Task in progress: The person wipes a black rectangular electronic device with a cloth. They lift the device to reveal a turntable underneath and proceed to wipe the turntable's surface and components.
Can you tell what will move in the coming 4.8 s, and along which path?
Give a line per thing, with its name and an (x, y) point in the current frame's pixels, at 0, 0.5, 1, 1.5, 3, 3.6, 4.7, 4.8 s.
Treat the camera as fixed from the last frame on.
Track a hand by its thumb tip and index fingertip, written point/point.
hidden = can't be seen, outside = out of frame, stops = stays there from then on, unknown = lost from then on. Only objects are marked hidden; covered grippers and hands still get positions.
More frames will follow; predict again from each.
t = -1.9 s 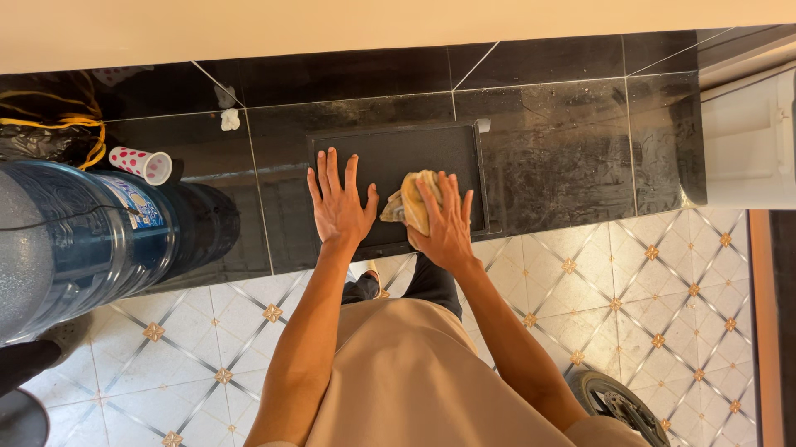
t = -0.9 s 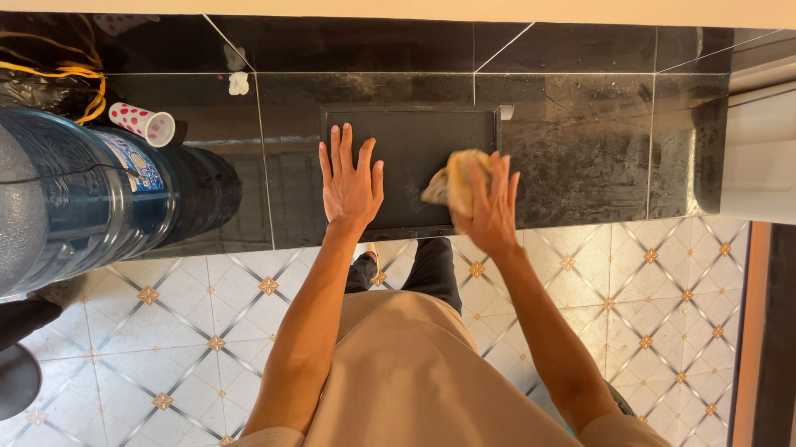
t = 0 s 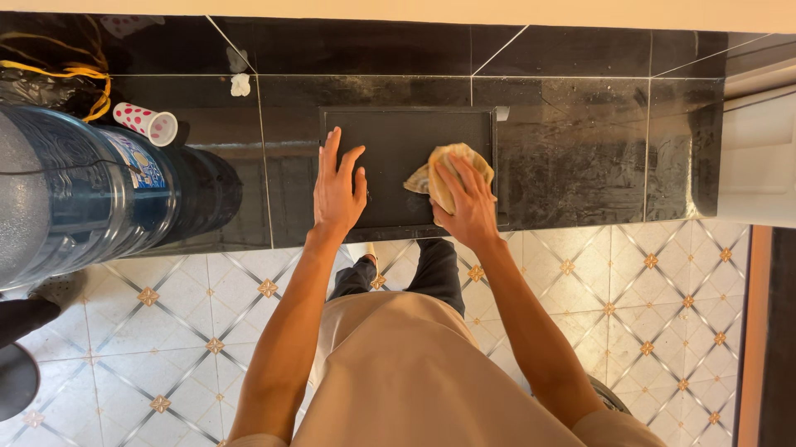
yellow-brown striped cloth: (450, 175) (454, 138) (395, 179) (434, 138) (378, 154) (408, 153) (348, 132) (353, 131)
left hand: (359, 168)/(360, 148) (361, 183)/(337, 150) (338, 187)/(333, 150) (341, 186)/(334, 151) (341, 179)/(324, 147) (339, 179)/(327, 149) (351, 180)/(341, 158) (351, 179)/(337, 151)
right hand: (435, 205)/(438, 166) (433, 156)/(461, 114) (387, 205)/(393, 162) (425, 158)/(437, 117) (361, 186)/(363, 136) (388, 178)/(401, 130) (347, 169)/(321, 114) (347, 169)/(325, 115)

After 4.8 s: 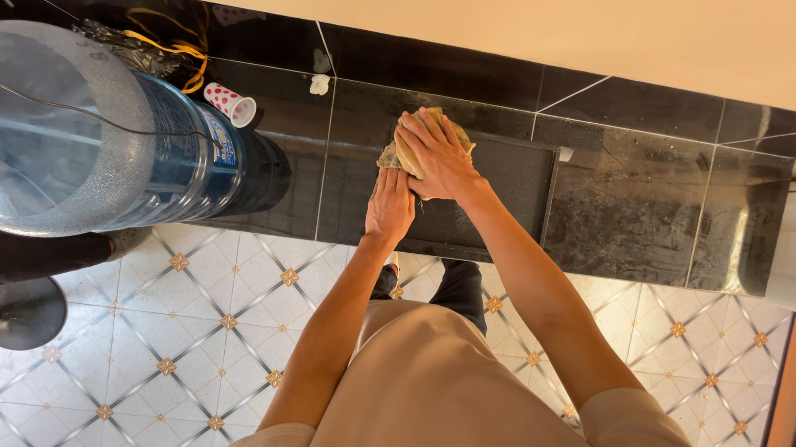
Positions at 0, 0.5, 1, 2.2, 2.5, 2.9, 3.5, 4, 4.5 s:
yellow-brown striped cloth: (423, 147) (424, 147) (427, 149) (510, 188) (504, 203) (499, 205) (499, 175) stops
right hand: (409, 180)/(401, 127) (410, 184)/(405, 122) (428, 167)/(416, 134) (471, 201)/(522, 162) (467, 219)/(513, 176) (458, 224)/(516, 176) (463, 186)/(517, 148) (466, 180)/(520, 149) (476, 176)/(529, 164)

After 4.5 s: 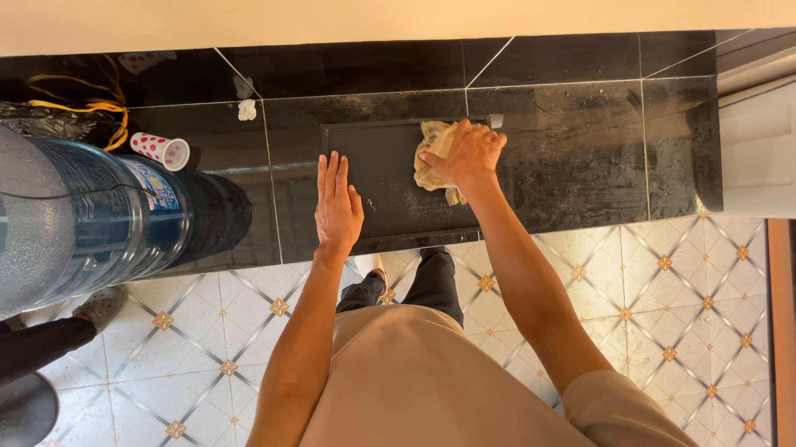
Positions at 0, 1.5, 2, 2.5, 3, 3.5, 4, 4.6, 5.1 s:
yellow-brown striped cloth: (443, 156) (456, 170) (457, 197) (442, 168) (401, 213) (473, 190) (459, 151) (460, 142) (441, 203)
left hand: (349, 186)/(343, 158) (349, 186)/(344, 157) (349, 185)/(344, 157) (368, 197)/(356, 163) (365, 196)/(359, 165) stops
right hand: (420, 160)/(469, 136) (435, 187)/(466, 144) (440, 214)/(463, 172) (427, 187)/(443, 140) (397, 243)/(392, 196) (451, 202)/(476, 164) (440, 164)/(465, 126) (442, 156)/(467, 115) (420, 226)/(446, 183)

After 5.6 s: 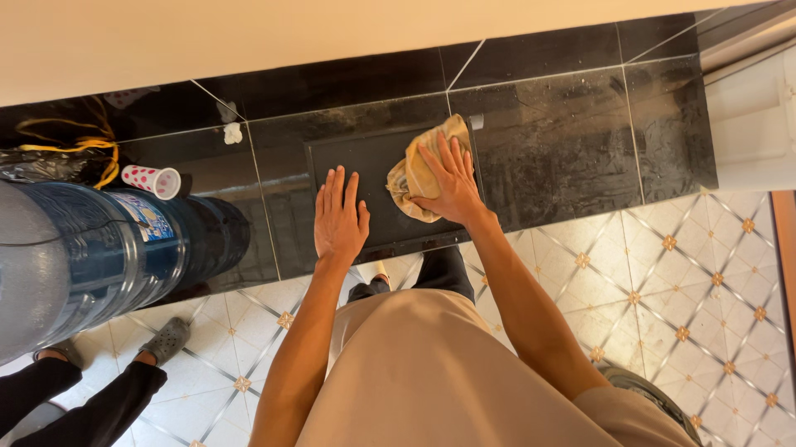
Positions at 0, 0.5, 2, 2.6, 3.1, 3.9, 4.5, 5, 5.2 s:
yellow-brown striped cloth: (428, 169) (432, 201) (431, 175) (411, 179) (407, 174) (410, 148) (424, 104) (438, 101) (446, 99)
left hand: (362, 202)/(353, 174) (362, 202)/(354, 173) (406, 168)/(396, 170) (378, 153)/(379, 161) (419, 215)/(390, 164) (340, 116)/(372, 67) (366, 50)/outside (401, 56)/(393, 28) (372, 65)/(386, 43)
right hand: (412, 205)/(421, 143) (424, 225)/(427, 185) (444, 186)/(436, 178) (471, 164)/(455, 167) (442, 168)/(437, 150) (470, 99)/(462, 108) (513, 104)/(513, 101) (553, 27)/(535, 30) (554, 49)/(540, 51)

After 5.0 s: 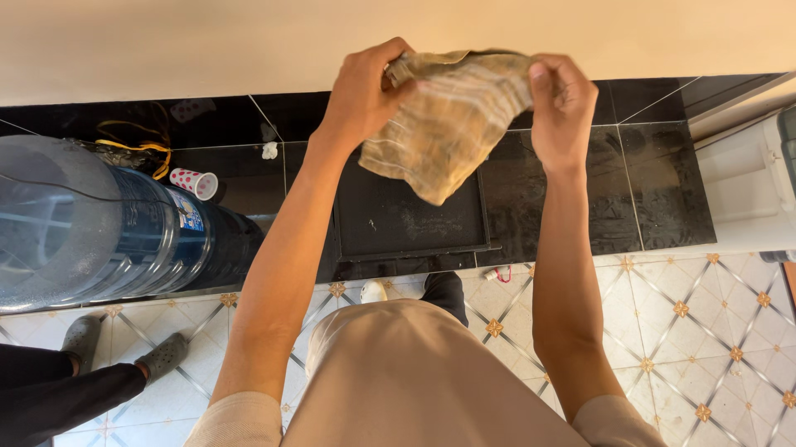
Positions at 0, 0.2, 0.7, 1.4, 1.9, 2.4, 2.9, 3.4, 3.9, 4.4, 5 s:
yellow-brown striped cloth: (445, 120) (452, 120) (414, 208) (398, 189) (404, 198) (410, 189) (405, 194) (413, 193) (432, 208) (438, 204) (439, 194)
left hand: (418, 85)/(414, 64) (394, 91)/(407, 74) (369, 223)/(378, 210) (388, 249)/(390, 211) (388, 237)/(393, 224) (400, 208)/(395, 178) (390, 224)/(396, 208) (399, 209)/(401, 186) (369, 215)/(366, 189) (374, 218)/(373, 185) (375, 214)/(380, 190)
right hand: (536, 65)/(523, 70) (537, 81)/(527, 85) (462, 199)/(453, 203) (405, 248)/(407, 220) (436, 227)/(433, 224) (427, 201)/(431, 181) (417, 227)/(416, 207) (430, 198)/(431, 182) (421, 217)/(435, 198) (405, 216)/(422, 183) (408, 212)/(422, 178)

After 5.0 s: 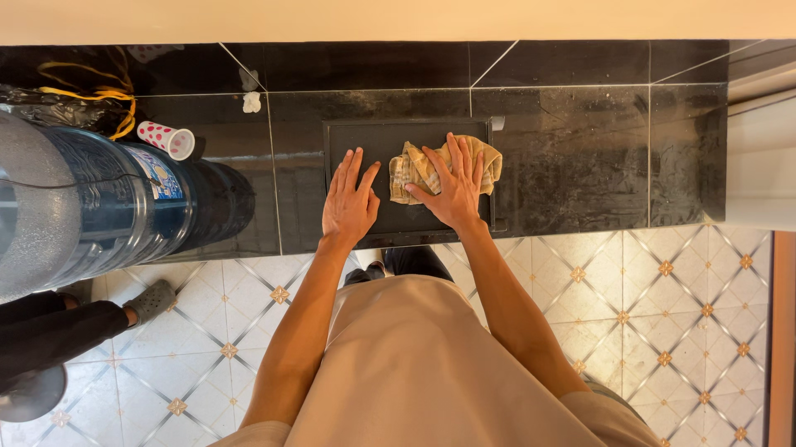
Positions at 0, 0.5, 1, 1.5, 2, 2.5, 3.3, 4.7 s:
yellow-brown striped cloth: (443, 170) (444, 170) (448, 177) (450, 162) (453, 195) (452, 152) (447, 179) (441, 137)
left hand: (369, 190)/(375, 163) (368, 190)/(374, 162) (369, 182)/(371, 158) (369, 181)/(370, 157) (369, 180)/(366, 150) stops
right hand: (407, 190)/(425, 150) (412, 193)/(424, 152) (421, 205)/(442, 147) (427, 179)/(445, 138) (440, 214)/(460, 169) (446, 178)/(465, 123) (449, 204)/(454, 156) (420, 159)/(467, 100)

